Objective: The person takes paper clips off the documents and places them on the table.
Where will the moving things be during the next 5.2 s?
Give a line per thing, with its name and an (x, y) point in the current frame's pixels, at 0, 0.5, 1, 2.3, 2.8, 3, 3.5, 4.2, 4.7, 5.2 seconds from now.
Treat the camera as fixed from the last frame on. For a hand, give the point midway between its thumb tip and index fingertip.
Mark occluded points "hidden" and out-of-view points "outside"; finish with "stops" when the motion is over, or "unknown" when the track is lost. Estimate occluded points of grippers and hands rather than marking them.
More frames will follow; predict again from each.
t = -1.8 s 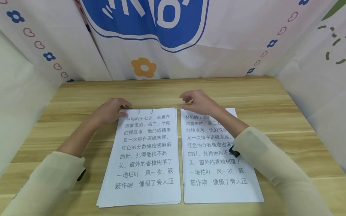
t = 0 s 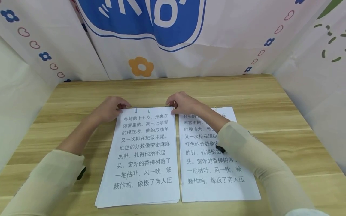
left hand: (121, 108) (120, 106) (120, 105) (124, 105) (126, 105) (127, 104) (129, 104) stops

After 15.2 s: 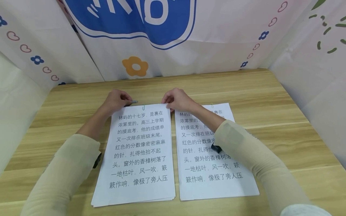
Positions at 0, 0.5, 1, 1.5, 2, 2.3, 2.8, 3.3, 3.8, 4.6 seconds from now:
left hand: (127, 102) (126, 102) (126, 102) (126, 102) (126, 102) (126, 102) (130, 102) (134, 104) (136, 105) (139, 105)

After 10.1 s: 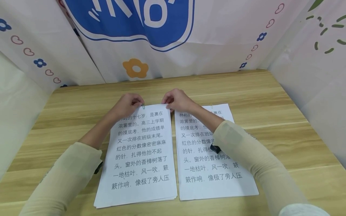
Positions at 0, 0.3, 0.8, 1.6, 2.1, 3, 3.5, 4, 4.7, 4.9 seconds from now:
green paper clip: (143, 106) (143, 106) (144, 106) (144, 106) (144, 105) (145, 104) (145, 103) (146, 103) (148, 102) (149, 102)

